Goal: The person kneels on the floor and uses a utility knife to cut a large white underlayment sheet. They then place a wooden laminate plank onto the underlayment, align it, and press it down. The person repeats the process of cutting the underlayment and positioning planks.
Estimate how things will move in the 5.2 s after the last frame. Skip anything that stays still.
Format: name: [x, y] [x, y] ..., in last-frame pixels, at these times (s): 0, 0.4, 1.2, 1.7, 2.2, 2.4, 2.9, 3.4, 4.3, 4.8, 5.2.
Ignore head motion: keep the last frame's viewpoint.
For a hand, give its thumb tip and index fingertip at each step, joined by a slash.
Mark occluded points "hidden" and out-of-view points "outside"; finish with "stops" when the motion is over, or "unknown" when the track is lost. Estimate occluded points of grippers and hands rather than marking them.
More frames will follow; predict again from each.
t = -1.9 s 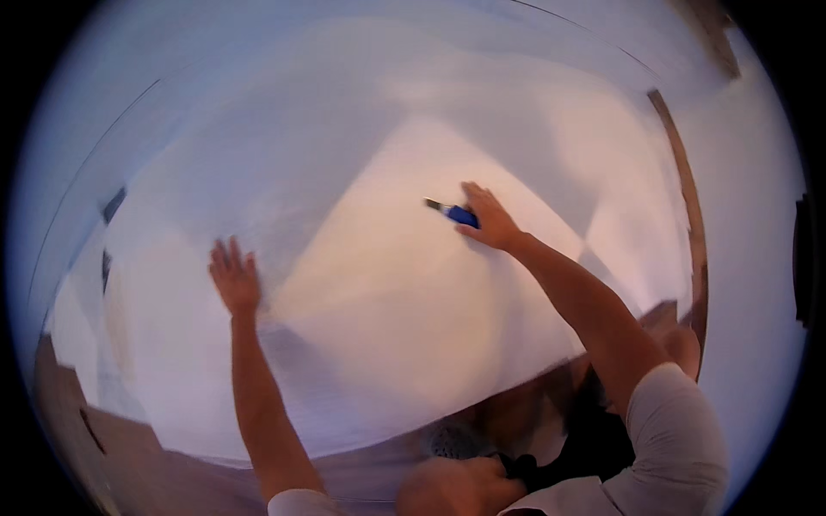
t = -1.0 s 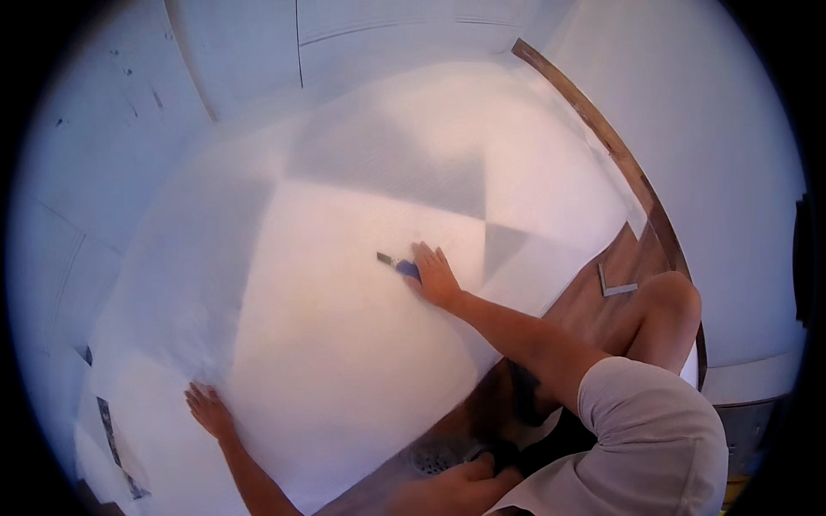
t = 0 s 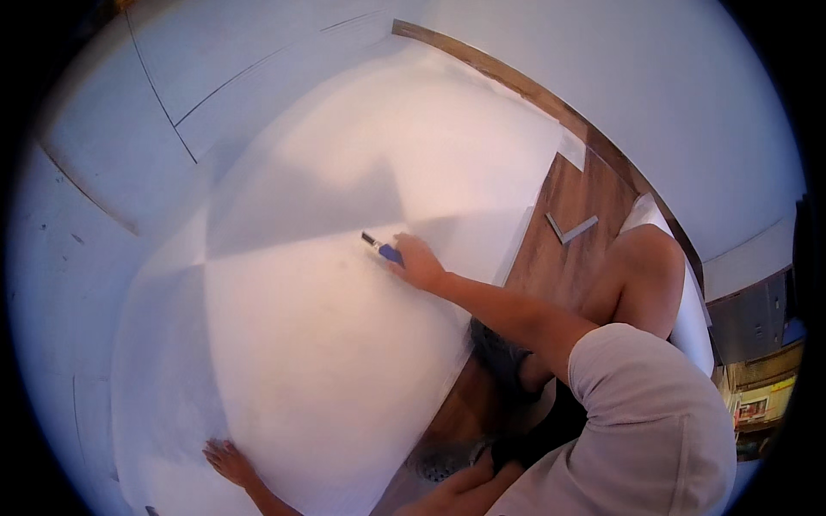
blue utility knife: [385, 250] [402, 243] [304, 265] [181, 356] [184, 353] [181, 357] [184, 355] stops
white underlayment sheet: [316, 303] [316, 303] [316, 303] [316, 303] [316, 303] [316, 303] [316, 303] [192, 393] [187, 433] [204, 429] [219, 386]
left hand: [226, 443]/[208, 441] [237, 437]/[219, 433] [227, 456]/[209, 456] [233, 451]/[215, 450] [241, 451]/[224, 448] [245, 453]/[229, 450] [245, 462]/[229, 458] [240, 465]/[228, 460] [255, 463]/[236, 459] [252, 458]/[234, 453] [239, 463]/[223, 459]
right hand: [390, 264]/[398, 248] [406, 253]/[414, 234] [320, 269]/[319, 244] [202, 343]/[188, 329] [209, 344]/[197, 330] [206, 345]/[194, 329] [149, 408]/[136, 399] [133, 353]/[121, 353] [122, 394]/[115, 391] [128, 422]/[121, 415] [152, 254]/[148, 234]

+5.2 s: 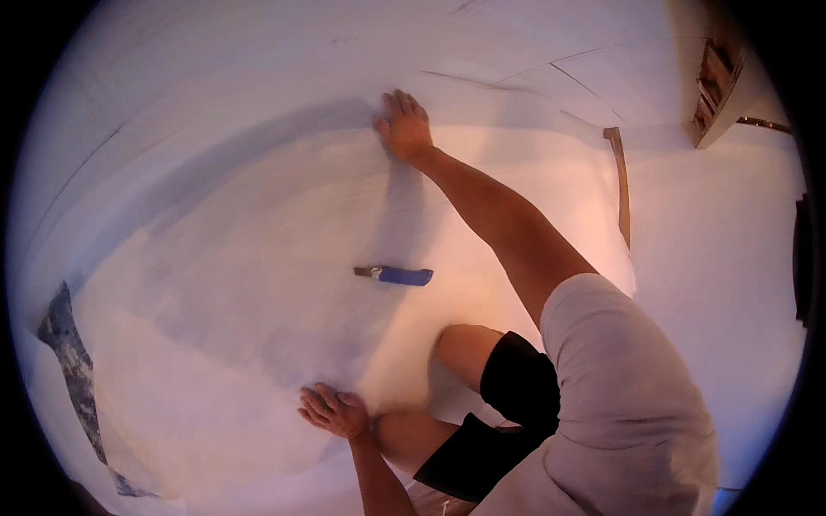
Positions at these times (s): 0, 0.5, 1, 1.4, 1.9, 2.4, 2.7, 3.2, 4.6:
white underlayment sheet: [348, 303] [373, 291] stops
left hand: [337, 394]/[317, 384] [327, 402]/[304, 392] [308, 402]/[289, 392] [338, 433]/[315, 432] [418, 452]/[407, 455] [435, 462]/[428, 470] [439, 458]/[432, 470] [439, 464]/[431, 459] outside
right hand: [380, 120]/[389, 97] [471, 210]/[482, 190] [517, 240]/[526, 225] [497, 281]/[501, 263] [522, 268]/[518, 252] [540, 254]/[529, 238] [556, 241]/[546, 226] [546, 282]/[539, 268] [536, 432]/[518, 429]

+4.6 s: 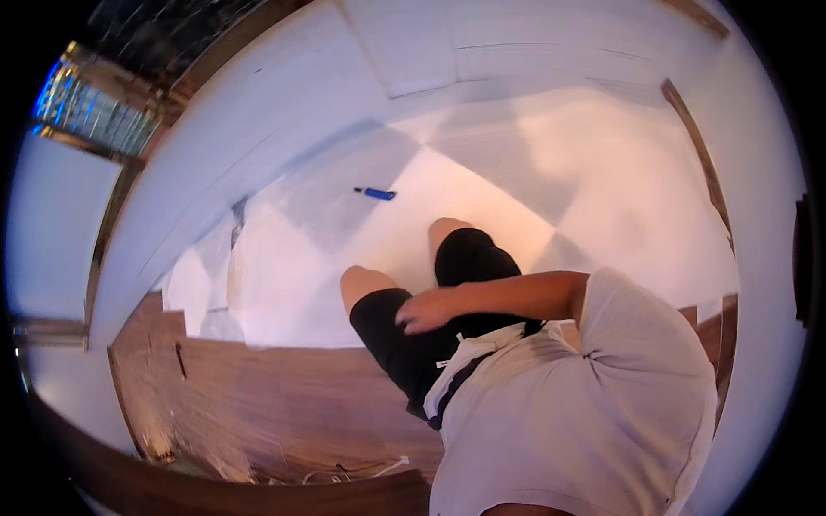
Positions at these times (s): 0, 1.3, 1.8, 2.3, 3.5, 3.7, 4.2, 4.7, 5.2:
wooden laminate plank: hidden [386, 194] [461, 157] [500, 144] [543, 133] [541, 130] [538, 126] [543, 123] [550, 122]
left hand: [320, 483]/[316, 477] [273, 326]/[268, 320] [299, 242]/[303, 230] [338, 183]/[334, 181] [428, 154]/[426, 153] [423, 156]/[415, 155] [419, 150]/[419, 139] [424, 156]/[439, 140] [457, 151]/[461, 131]
right hand: [409, 333]/[400, 323] [423, 193]/[411, 195] [527, 152]/[519, 152] [571, 146]/[566, 147] [575, 152]/[586, 160] [561, 155]/[574, 152] [551, 152]/[565, 143] stops

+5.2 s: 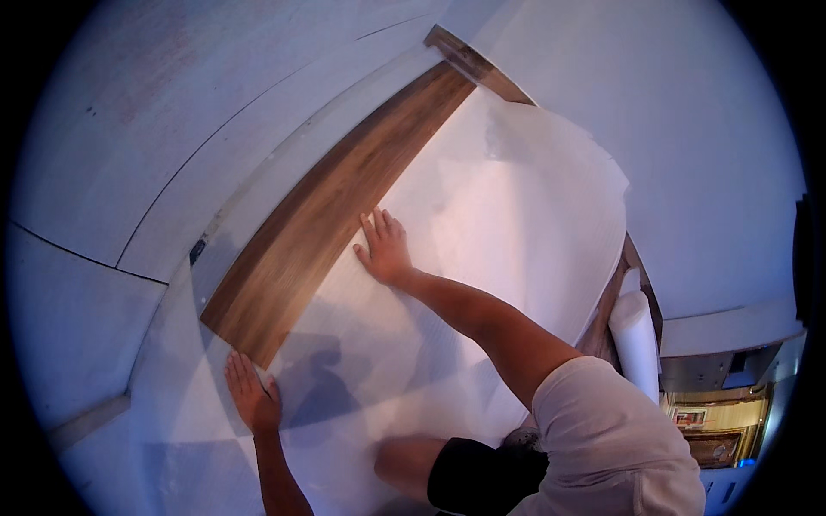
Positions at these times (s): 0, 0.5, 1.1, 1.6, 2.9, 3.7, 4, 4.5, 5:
white underlayment sheet: [400, 322] [400, 322] [400, 322] [400, 322] [400, 322] [400, 322] [400, 322] [400, 322] [430, 211]
wooden laminate plank: [323, 213] [318, 209] [315, 207] [312, 205] [318, 189] [333, 168] [348, 157] [390, 120] [403, 118]
left hand: [266, 379]/[242, 355] [259, 377]/[234, 353] [250, 374]/[223, 357] [253, 364]/[219, 349] [251, 365]/[219, 348] [237, 367]/[208, 350] [232, 368]/[202, 354] [356, 98]/[348, 85] [374, 107]/[371, 103]
right hand: [357, 247]/[366, 215] [349, 243]/[359, 210] [341, 254]/[349, 218] [352, 216]/[366, 186] [354, 202]/[370, 165] [356, 202]/[366, 176] [388, 161]/[394, 147] [422, 122]/[430, 109] [420, 125]/[431, 110]

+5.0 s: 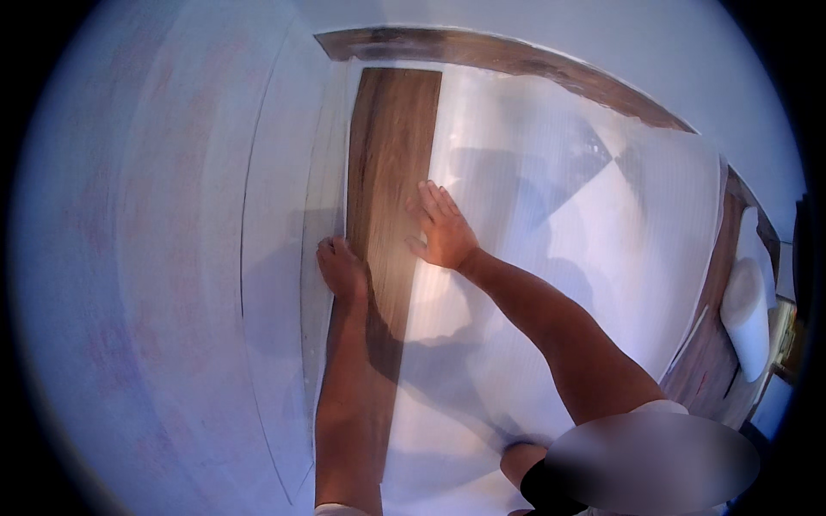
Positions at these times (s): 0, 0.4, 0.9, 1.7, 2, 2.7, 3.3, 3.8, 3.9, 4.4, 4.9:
white underlayment sheet: [478, 335] [480, 329] [478, 340] [469, 325] [467, 325] [499, 333] [499, 333] [499, 333] [499, 333] [499, 333] [530, 319]
wooden laminate plank: [385, 252] [379, 249] [369, 253] [388, 250] [389, 252] [384, 275] [359, 278] [356, 277] [358, 276] [354, 285] [373, 276]
left hand: [345, 241]/[339, 238] [338, 244]/[336, 242] [333, 243]/[330, 242] [336, 195]/[333, 195] [331, 202]/[328, 201] [375, 329]/[350, 320] [366, 326]/[345, 318] [368, 320]/[347, 313] [370, 319]/[350, 311] [375, 326]/[351, 322] [448, 348]/[424, 347]
right hand: [411, 238]/[412, 200] [407, 235]/[406, 194] [404, 228]/[404, 195] [407, 219]/[410, 196] [412, 223]/[415, 200] [410, 226]/[411, 205] [408, 249]/[402, 206] [411, 244]/[403, 203] [413, 242]/[405, 201] [413, 243]/[408, 209] [471, 181]/[467, 152]

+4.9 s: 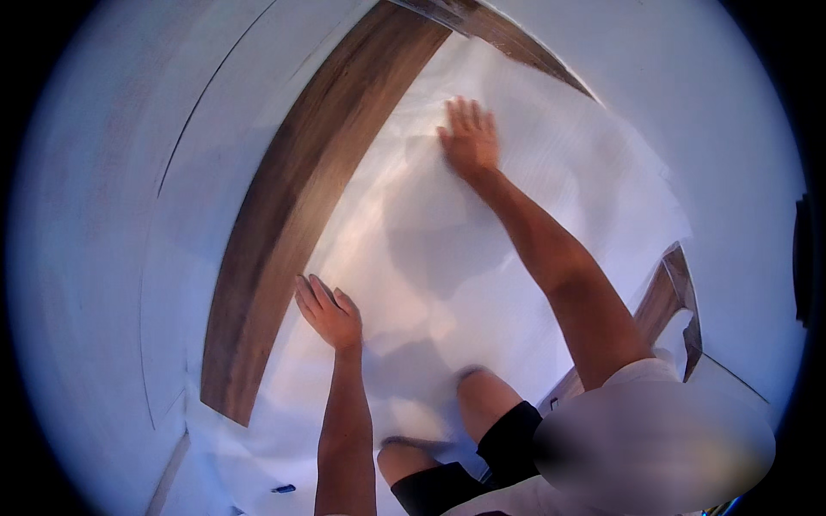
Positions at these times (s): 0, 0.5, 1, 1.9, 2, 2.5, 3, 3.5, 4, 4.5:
white underlayment sheet: [432, 297] [441, 292] [433, 288] [424, 267] [424, 267] [424, 267] [424, 267] [438, 271] [429, 275] [426, 275]
wooden laminate plank: [284, 200] [284, 200] [284, 200] [286, 192] [285, 186] [292, 191] [286, 188] [330, 198] [316, 214] [334, 230]
left hand: [333, 290]/[309, 276] [334, 291]/[309, 277] [335, 295]/[309, 282] [337, 125]/[290, 112] [344, 115]/[296, 104] [312, 91]/[283, 113] [291, 100]/[284, 117] [341, 132]/[339, 154] [339, 140]/[338, 155] [349, 141]/[346, 163]
right hand: [436, 132]/[447, 104] [486, 142]/[494, 117] [489, 144]/[495, 117] [463, 101]/[461, 72] [456, 82]/[455, 61] [447, 80]/[451, 59] [457, 71]/[461, 50] [494, 86]/[481, 67] [531, 92]/[527, 94] [400, 14]/[396, 11]

